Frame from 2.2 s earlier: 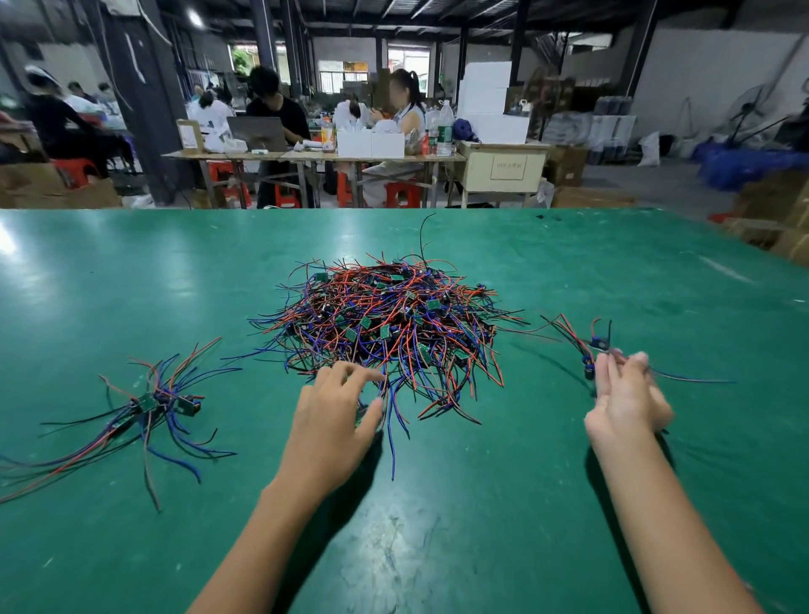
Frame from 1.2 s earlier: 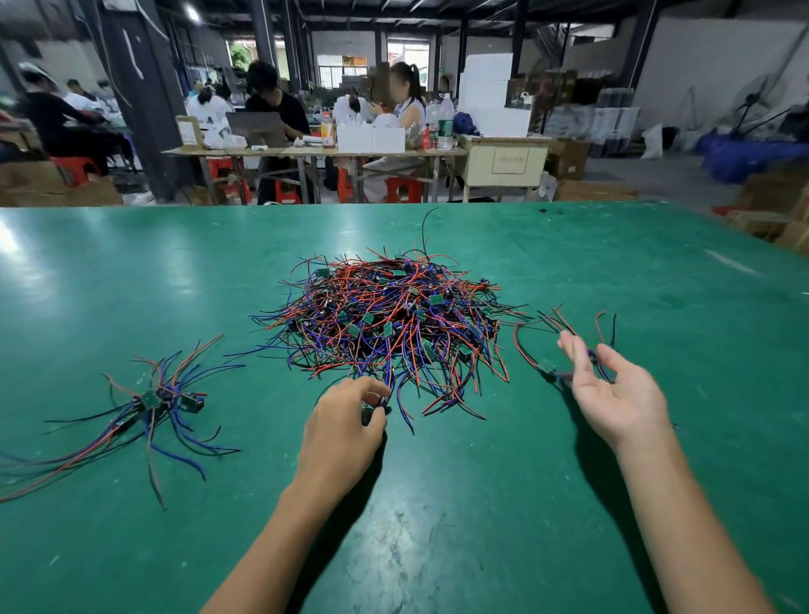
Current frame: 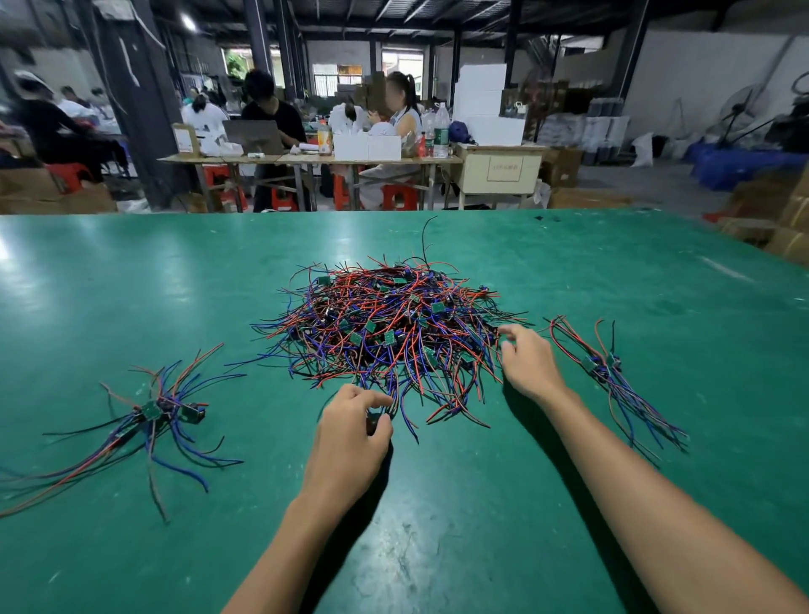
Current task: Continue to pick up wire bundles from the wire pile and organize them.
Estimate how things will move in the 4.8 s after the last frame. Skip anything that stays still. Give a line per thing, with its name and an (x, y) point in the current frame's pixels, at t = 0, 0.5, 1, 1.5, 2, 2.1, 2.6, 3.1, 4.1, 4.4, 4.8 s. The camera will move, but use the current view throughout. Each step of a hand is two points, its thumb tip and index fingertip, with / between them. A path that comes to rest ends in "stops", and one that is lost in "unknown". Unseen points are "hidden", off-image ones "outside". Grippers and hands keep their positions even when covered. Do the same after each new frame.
wire bundle with small circuit board: (498, 332) (503, 320) (456, 347) (369, 347) (157, 435) (157, 435) (157, 435) (157, 435) (157, 435) hidden hidden
wire bundle with small circuit board: hidden hidden (516, 356) (516, 356) (516, 365) (548, 346) (440, 384) (430, 396) (274, 322) (52, 449) (52, 449)
wire bundle with small circuit board: hidden hidden hidden hidden hidden hidden hidden hidden (455, 405) (451, 407) (438, 402)
left hand: (385, 411)/(393, 398) (388, 401)/(400, 394) (428, 376)/(431, 360) (365, 354)/(380, 352) (215, 362)/(236, 343) (176, 357)/(222, 328) (431, 391)/(425, 332) (423, 396)/(432, 363) (280, 334)/(284, 326) (183, 389)/(134, 364) (411, 395)/(422, 406)
right hand: (507, 343)/(503, 331) (509, 316)/(508, 320) (467, 347)/(438, 360) (438, 368)/(428, 395) (517, 359)/(519, 360) (544, 344)/(545, 346) (426, 389)/(441, 337) (422, 412)/(428, 344) (437, 429)/(434, 396) (433, 411)/(437, 409) (435, 366)/(429, 357)

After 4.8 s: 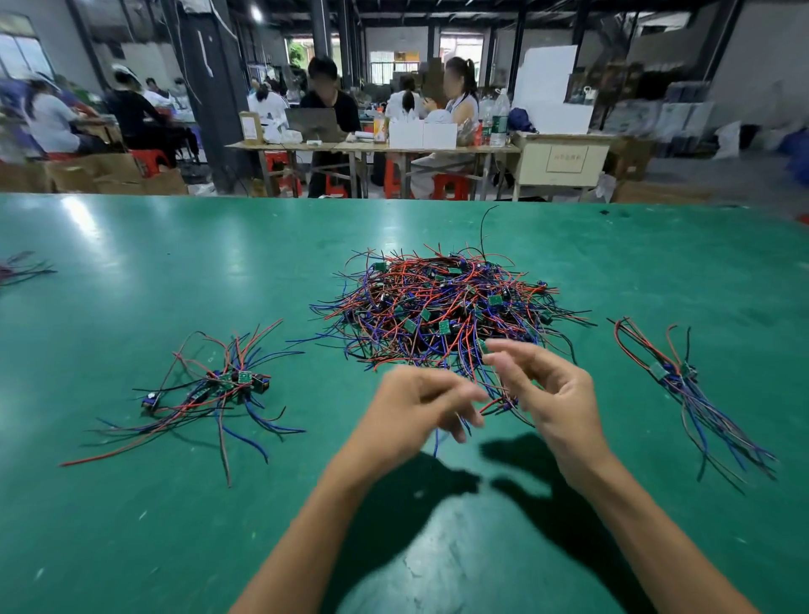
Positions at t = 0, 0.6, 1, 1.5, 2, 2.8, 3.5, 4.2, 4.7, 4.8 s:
wire bundle with small circuit board: (498, 395) (509, 378) (518, 410) (506, 393) (492, 377) (513, 367) (245, 373) (231, 361) stops
wire bundle with green board and black connector: hidden hidden hidden (520, 548) (520, 548) (485, 433) (477, 378) (289, 310) (249, 363) (249, 363)
left hand: (470, 386)/(481, 398) (331, 314)/(336, 292) (503, 407)/(505, 356) (491, 372)/(528, 399) (477, 390)/(486, 366) (495, 394)/(486, 359) (257, 369)/(233, 375) (320, 326)/(330, 309) (392, 354)/(397, 340) (410, 370)/(416, 359)
right hand: (498, 358)/(491, 349) (526, 347)/(521, 348) (560, 326)/(551, 333) (590, 321)/(587, 325) (509, 357)/(493, 354) (527, 355)/(514, 351) (481, 381)/(470, 381) (492, 372)/(488, 343) (466, 373)/(474, 347) (473, 366)/(477, 351)

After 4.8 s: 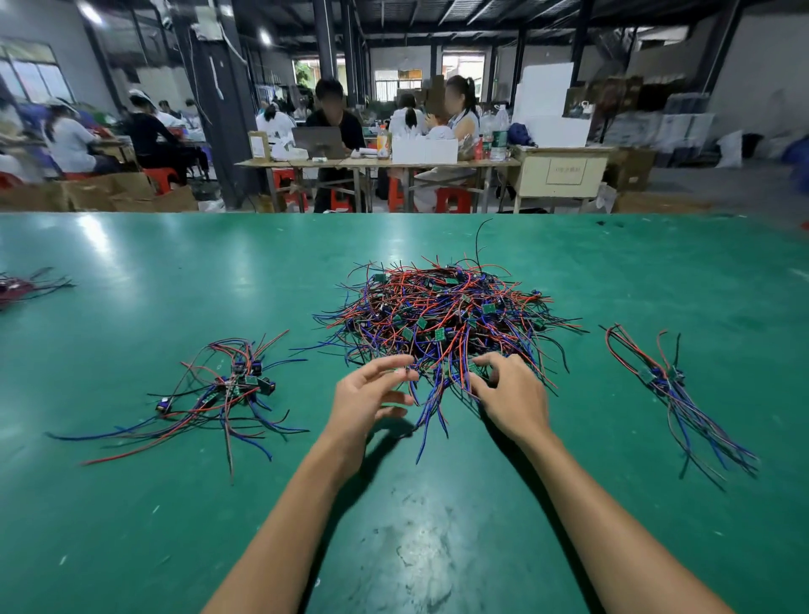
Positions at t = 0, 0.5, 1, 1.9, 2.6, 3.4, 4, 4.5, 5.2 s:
wire bundle with small circuit board: (480, 371) (477, 358) (455, 377) (454, 367) (260, 362) stops
wire bundle with small circuit board: hidden hidden hidden hidden (447, 396) (404, 391) (440, 379) (359, 316) (245, 389)
wire bundle with small circuit board: hidden hidden hidden hidden hidden hidden hidden (414, 418) (440, 393)
loose blue and black wire: hidden hidden hidden hidden hidden (378, 505) (406, 495) stops
left hand: (405, 374)/(411, 363) (453, 388)/(449, 355) (442, 372)/(454, 381) (439, 373)/(457, 383) (305, 372)/(275, 350) (415, 369)/(429, 376) (435, 391)/(438, 390) (361, 333)/(375, 330) (359, 347)/(362, 341)
right hand: (468, 371)/(472, 357) (484, 349)/(476, 335) (480, 346)/(475, 361) (467, 362)/(450, 355) (425, 389)/(440, 400) (419, 394)/(433, 426) (453, 366)/(446, 359) (447, 389)/(446, 370) (433, 403)/(436, 380)

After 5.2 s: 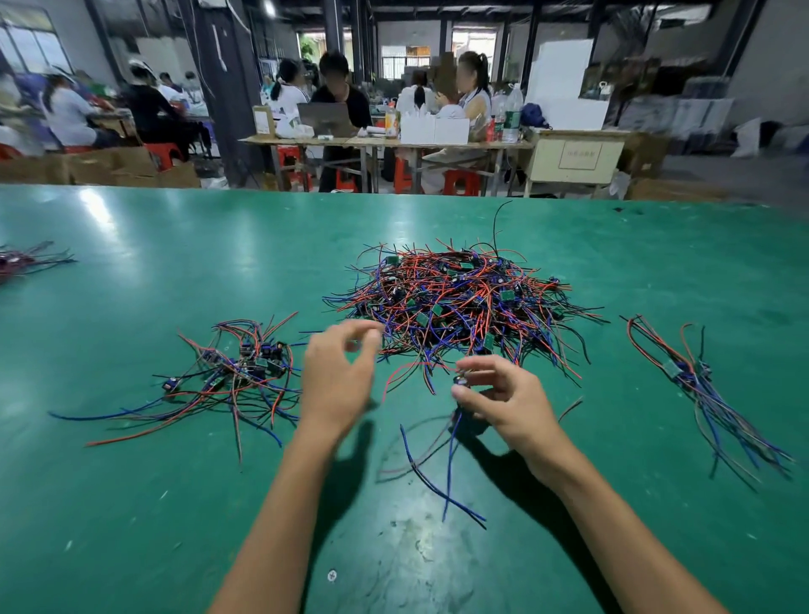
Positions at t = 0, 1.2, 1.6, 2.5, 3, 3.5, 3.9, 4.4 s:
wire bundle with small circuit board: (460, 382) (368, 305) (241, 362) stops
loose blue and black wire: (430, 485) (430, 485) (415, 445) (454, 404) (349, 314) hidden hidden hidden
wire bundle with small circuit board: hidden hidden hidden (439, 368) (456, 430) (484, 365) (494, 353) (493, 363)
left hand: (375, 332)/(378, 325) (378, 321)/(366, 296) (258, 364)/(224, 361) (432, 368)/(442, 384) (457, 419)/(467, 417) (473, 359)/(481, 371) (466, 363)/(474, 375) (459, 376)/(471, 379)
right hand: (452, 392)/(455, 369) (460, 382)/(460, 381) (411, 430)/(432, 432) (437, 411)/(441, 415) (326, 300)/(333, 305) (503, 354)/(476, 391) (512, 348)/(487, 339) (508, 356)/(505, 346)

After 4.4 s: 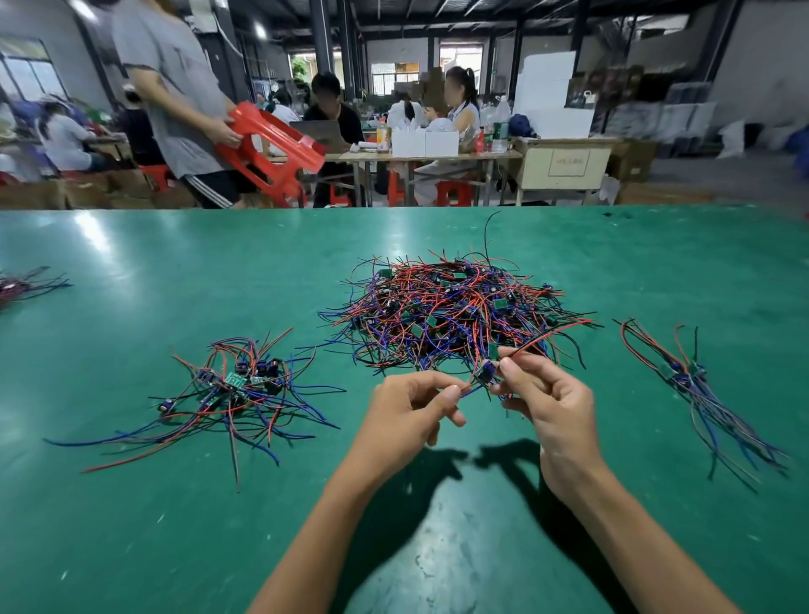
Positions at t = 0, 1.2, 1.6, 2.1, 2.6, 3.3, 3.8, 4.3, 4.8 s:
wire bundle with small circuit board: (487, 372) (480, 417) (486, 428) (479, 413) (451, 384) (516, 376) (484, 419) (481, 422) (483, 447)
left hand: (453, 387)/(466, 389) (492, 411)/(504, 426) (501, 424)/(514, 437) (488, 408)/(505, 418) (451, 367)/(465, 359) (479, 403)/(480, 391) (474, 407)/(491, 405) (487, 408)/(496, 437) (495, 428)/(510, 450)
right hand: (502, 365)/(498, 355) (507, 381)/(490, 380) (546, 376)/(529, 371) (552, 340)/(523, 337) (440, 412)/(453, 401) (515, 359)/(496, 367) (483, 381)/(469, 378) (487, 386)/(462, 393) (537, 366)/(516, 362)

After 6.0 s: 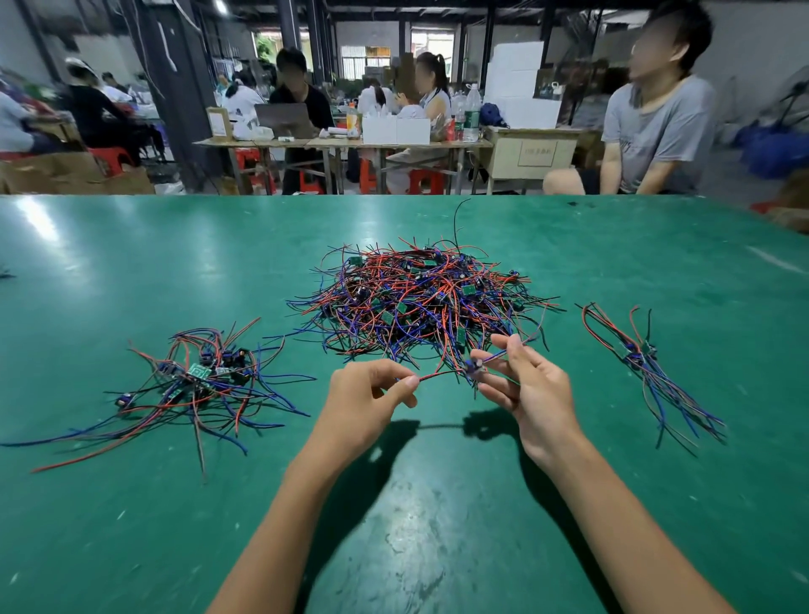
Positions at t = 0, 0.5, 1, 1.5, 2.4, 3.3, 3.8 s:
wire bundle with small circuit board: (468, 367) (468, 366) (579, 296) (640, 356) (632, 346) stops
wire bundle with small circuit board: hidden hidden (461, 338) (461, 338) (461, 338) (463, 370) (460, 380)
left hand: (415, 377)/(418, 385) (413, 380)/(418, 382) (398, 362)/(384, 329) (388, 366)/(384, 341) (424, 396)/(432, 387) (433, 391)/(441, 387) (446, 404)/(456, 405)
right hand: (510, 334)/(490, 339) (508, 340)/(491, 337) (600, 299)/(604, 292) (634, 348)/(627, 344) (461, 368)/(465, 371) (479, 349)/(467, 347) (471, 355)/(462, 351)

